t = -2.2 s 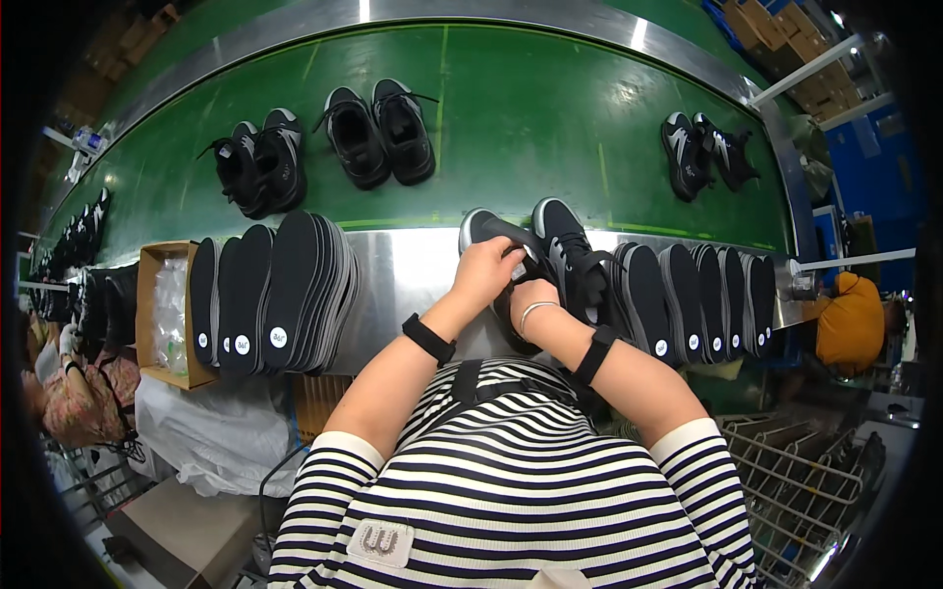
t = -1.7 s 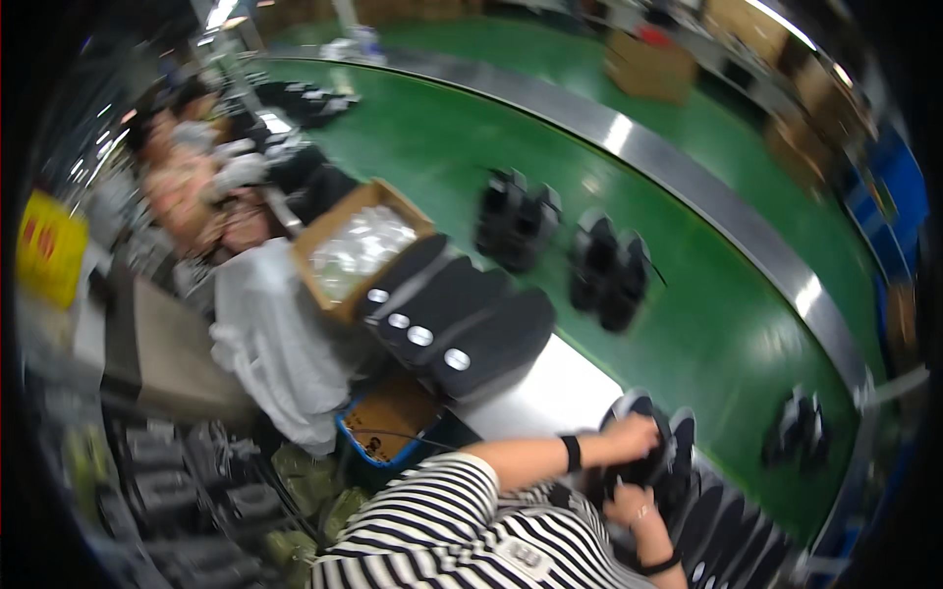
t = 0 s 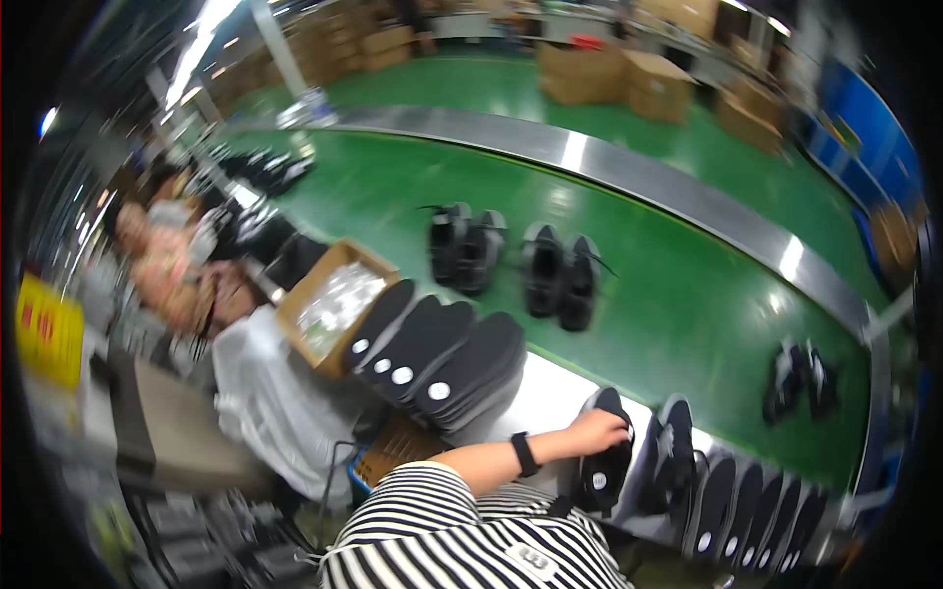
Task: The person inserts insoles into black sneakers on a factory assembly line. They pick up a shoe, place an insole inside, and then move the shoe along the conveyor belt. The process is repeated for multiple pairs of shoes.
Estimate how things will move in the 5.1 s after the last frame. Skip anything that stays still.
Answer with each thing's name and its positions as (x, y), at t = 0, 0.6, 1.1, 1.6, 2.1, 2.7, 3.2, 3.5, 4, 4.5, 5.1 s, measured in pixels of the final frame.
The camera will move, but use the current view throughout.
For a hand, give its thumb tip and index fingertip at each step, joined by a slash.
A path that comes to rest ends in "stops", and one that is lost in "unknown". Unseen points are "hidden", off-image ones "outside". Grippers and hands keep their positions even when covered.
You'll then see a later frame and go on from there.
black sneaker with grey toe: (606, 449) (575, 425) (575, 425) (584, 420) (568, 413) stops
black sneaker with grey toe: (672, 456) (672, 456) (666, 449) (670, 453) (670, 453) (656, 461) (654, 461) (654, 461) (648, 461) (650, 451) (648, 473)
black insole with white sticker: (744, 511) (744, 511) (744, 511) (744, 511) (747, 490) (718, 504) (668, 513) (671, 489) hidden hidden hidden
left hand: (625, 434)/(621, 432) (610, 468)/(609, 464) (309, 331)/(304, 323) (586, 472)/(584, 457) (647, 481)/(658, 444) (675, 457)/(682, 449) (668, 458)/(665, 452) (670, 448)/(662, 445) (676, 451)/(671, 449) (686, 446)/(680, 445) (678, 456)/(674, 455)
right hand: (718, 587)/(717, 585) (635, 475)/(635, 472) (674, 489)/(674, 485) (704, 511)/(717, 510) (726, 508)/(744, 503) (734, 508)/(729, 518) (655, 504)/(652, 511) (652, 518)/(668, 508) (651, 488)/(653, 486) (648, 492)/(645, 473) (648, 523)/(658, 498)

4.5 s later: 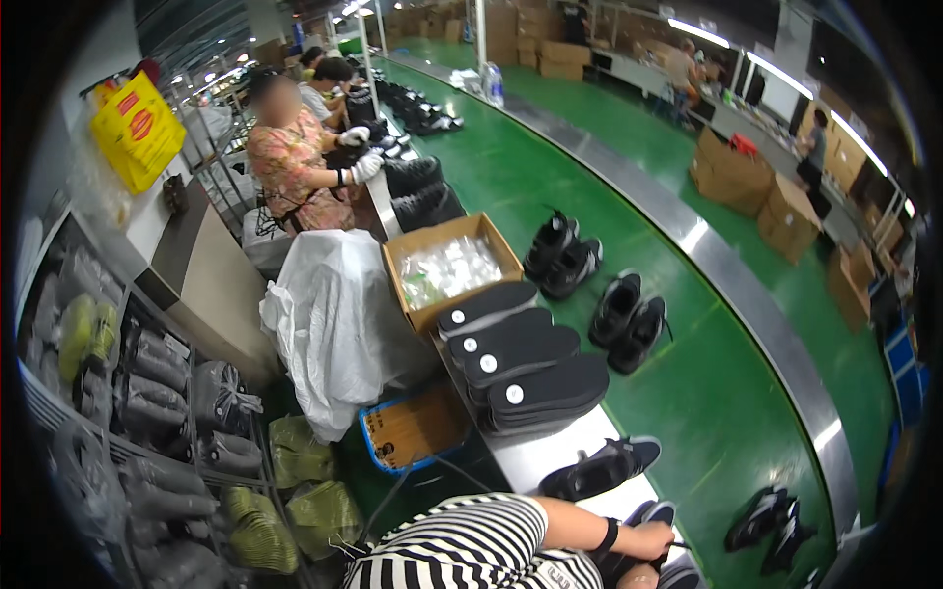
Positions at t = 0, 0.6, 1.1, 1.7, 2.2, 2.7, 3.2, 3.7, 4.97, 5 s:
black sneaker with grey toe: (601, 468) (601, 468) (601, 468) (601, 468) (601, 468) (603, 460) (624, 422) (627, 351) stops
black sneaker with grey toe: (637, 537) (626, 554) (632, 543) (647, 532) (620, 543) (613, 516) (631, 471) (655, 388) stops
black sneaker with white markings: (757, 518) (757, 518) (757, 518) (757, 518) (757, 518) (757, 518) (757, 518) (757, 518) (749, 497) (745, 496)
black sneaker with white markings: (788, 536) (788, 536) (788, 536) (788, 536) (788, 536) (788, 536) (788, 536) (788, 536) (773, 499) (769, 499)
left hand: (667, 548)/(662, 545) (657, 552)/(654, 551) (650, 540)/(642, 539) (626, 567)/(631, 559) (444, 253)/(437, 241) (591, 506)/(593, 482) (624, 465)/(632, 442) (613, 504)/(632, 466) unknown
right hand: (610, 572)/(617, 555) outside/(615, 581) (628, 555)/(622, 554) (616, 580)/(613, 579) (573, 583)/(593, 576) (578, 556)/(583, 556) (628, 553)/(640, 540) (711, 544)/(732, 535) (740, 518)/(741, 527) (738, 517)/(740, 526)

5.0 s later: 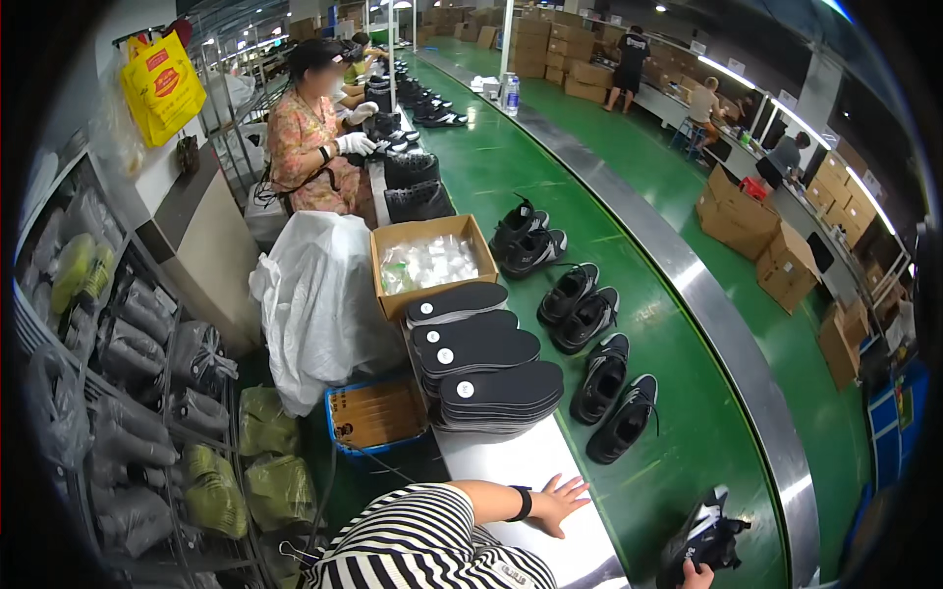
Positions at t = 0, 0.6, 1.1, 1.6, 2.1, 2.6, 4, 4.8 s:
black sneaker with white markings: (693, 536) (577, 518) (572, 523) (575, 525) (572, 533) (573, 524) (560, 525) (552, 526)
black sneaker with white markings: (719, 543) (596, 553) (598, 560) stops
black insole with white sticker: hidden hidden hidden outside outside hidden (553, 548) (547, 539)
left hand: (570, 539)/(591, 497) (567, 540)/(593, 515) (568, 536)/(597, 523) (589, 554)/(601, 548) (599, 546)/(605, 543) (600, 542)/(603, 539) (579, 529)/(595, 523) (585, 513)/(586, 519)
right hand: (686, 557)/(687, 567) (554, 587)/(567, 581) outside outside outside (559, 549)/(576, 553) (517, 559)/(520, 560) (533, 536)/(528, 539)

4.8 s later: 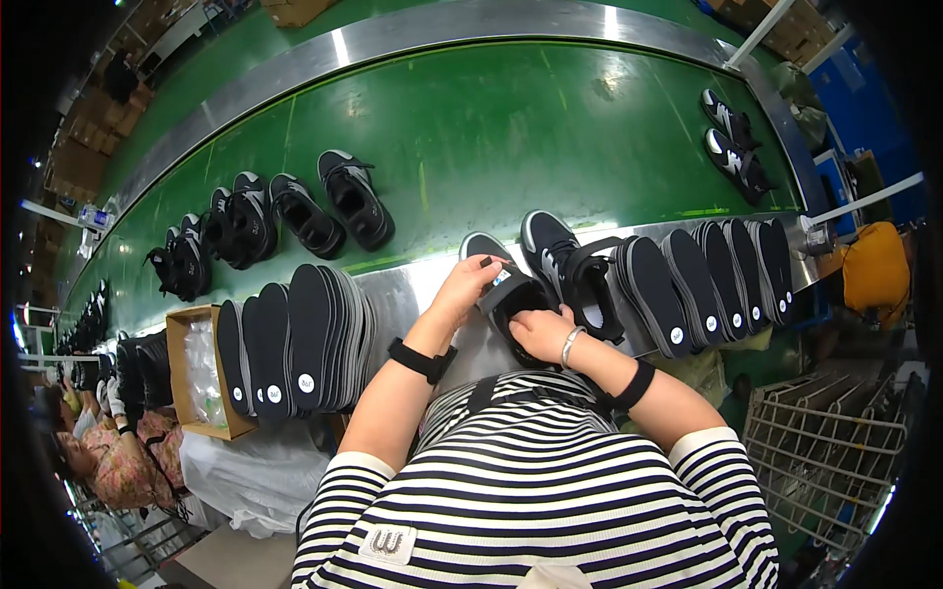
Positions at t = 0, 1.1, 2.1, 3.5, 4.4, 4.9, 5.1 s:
black sneaker with white markings: (508, 299) (446, 285) (427, 285) stops
black sneaker with white markings: (572, 275) (532, 284) (523, 299) (531, 295) (507, 288) (518, 302) (520, 301)
black insole with white sticker: (693, 286) (693, 286) (690, 262) hidden hidden hidden hidden
left hand: (500, 265)/(508, 264) (490, 340)/(474, 331) (549, 273)/(535, 259) (526, 267)/(525, 271) (508, 265)/(504, 259) (511, 275)/(511, 267) (513, 299)/(505, 278)
right hand: (509, 331)/(517, 330) (560, 358)/(566, 335) (699, 275)/(693, 277) (555, 341)/(550, 333) (504, 333)/(504, 313) (525, 371)/(520, 343) (536, 370)/(529, 347)

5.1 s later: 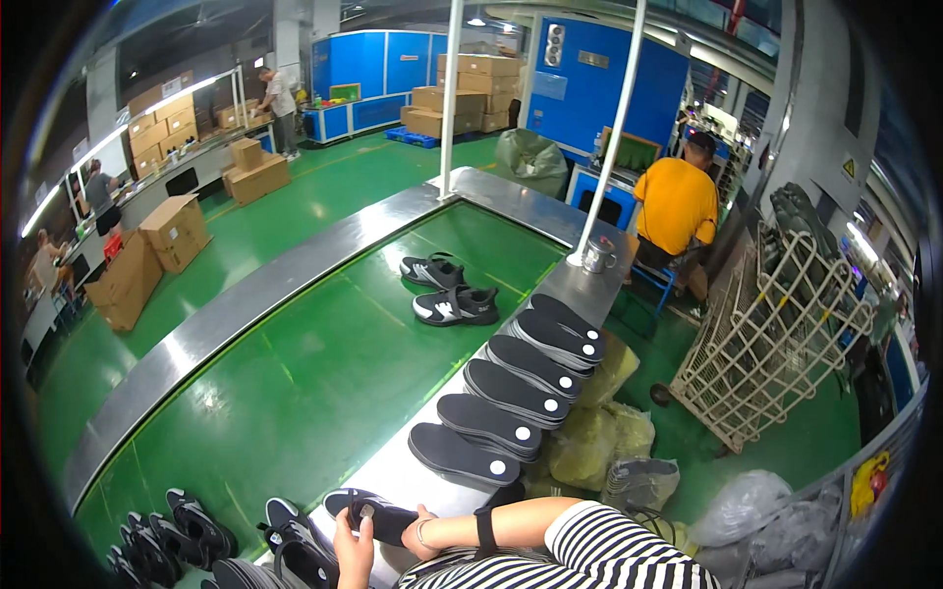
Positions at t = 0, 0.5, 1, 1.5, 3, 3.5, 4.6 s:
black sneaker with white markings: (302, 546) (304, 540) (321, 545) (319, 549) (345, 529) (318, 526) (226, 481)
black sneaker with white markings: (377, 518) (384, 500) (404, 495) (385, 510) (389, 499) (356, 503) (255, 443)
black sneaker with white markings: (455, 306) (455, 306) (455, 306) (455, 306) (455, 306) (455, 306) (415, 314)
black sneaker with white markings: (432, 272) (432, 272) (432, 272) (432, 272) (432, 272) (432, 272) (414, 282)
left hand: (365, 521)/(351, 510) (348, 569)/(326, 556) (360, 576)/(347, 568) (356, 506)/(353, 504) (392, 547)/(363, 535) (340, 527)/(333, 531) (402, 538)/(350, 530)
right hand: (430, 554)/(417, 542) (420, 547)/(404, 523) (439, 538)/(421, 517) (429, 548)/(412, 533) (437, 544)/(423, 523) (395, 548)/(370, 531) (452, 318)/(454, 306)

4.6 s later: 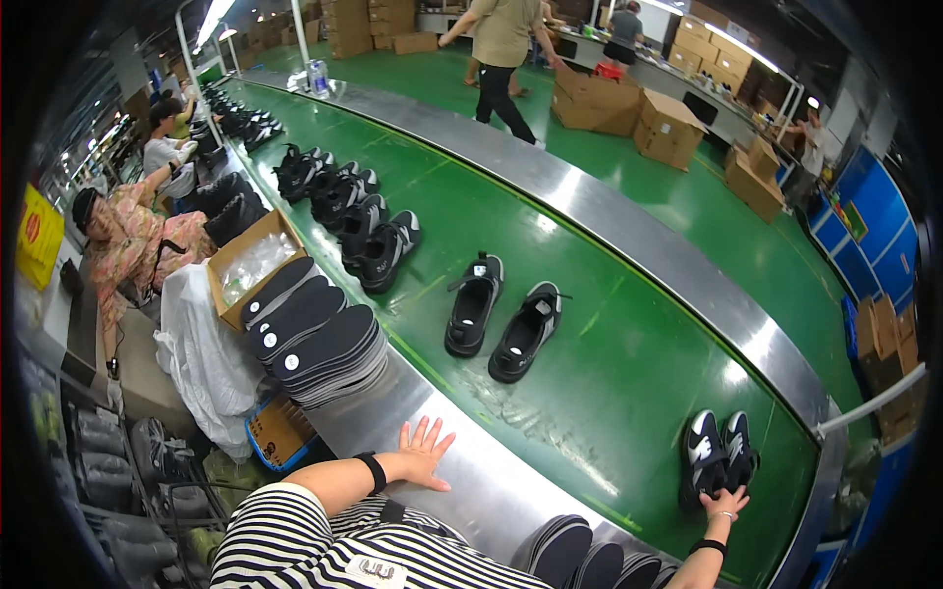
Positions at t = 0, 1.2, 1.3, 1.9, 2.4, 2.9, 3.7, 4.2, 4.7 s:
black sneaker with white markings: (703, 459) (676, 418) (621, 421) (459, 455) (473, 471) (460, 480) (207, 334) (196, 330) (202, 342)
black sneaker with white markings: (738, 452) (707, 421) (655, 436) (453, 482) (479, 520) (481, 517) hidden hidden hidden
left hand: (446, 489)/(451, 434) (477, 480)/(482, 427) (497, 471)/(492, 423) (492, 502)/(483, 446) (478, 497)/(480, 449) (453, 484)/(467, 453) (241, 391)/(244, 357) (226, 384)/(230, 361) (229, 375)/(235, 350)
right hand: (701, 501)/(713, 499) (687, 467)/(692, 464) (637, 479)/(651, 472) (421, 525)/(436, 505) (479, 551)/(505, 536) (483, 549)/(496, 542) (504, 236)/(511, 237) (160, 331)/(157, 317) (157, 270)/(167, 269)

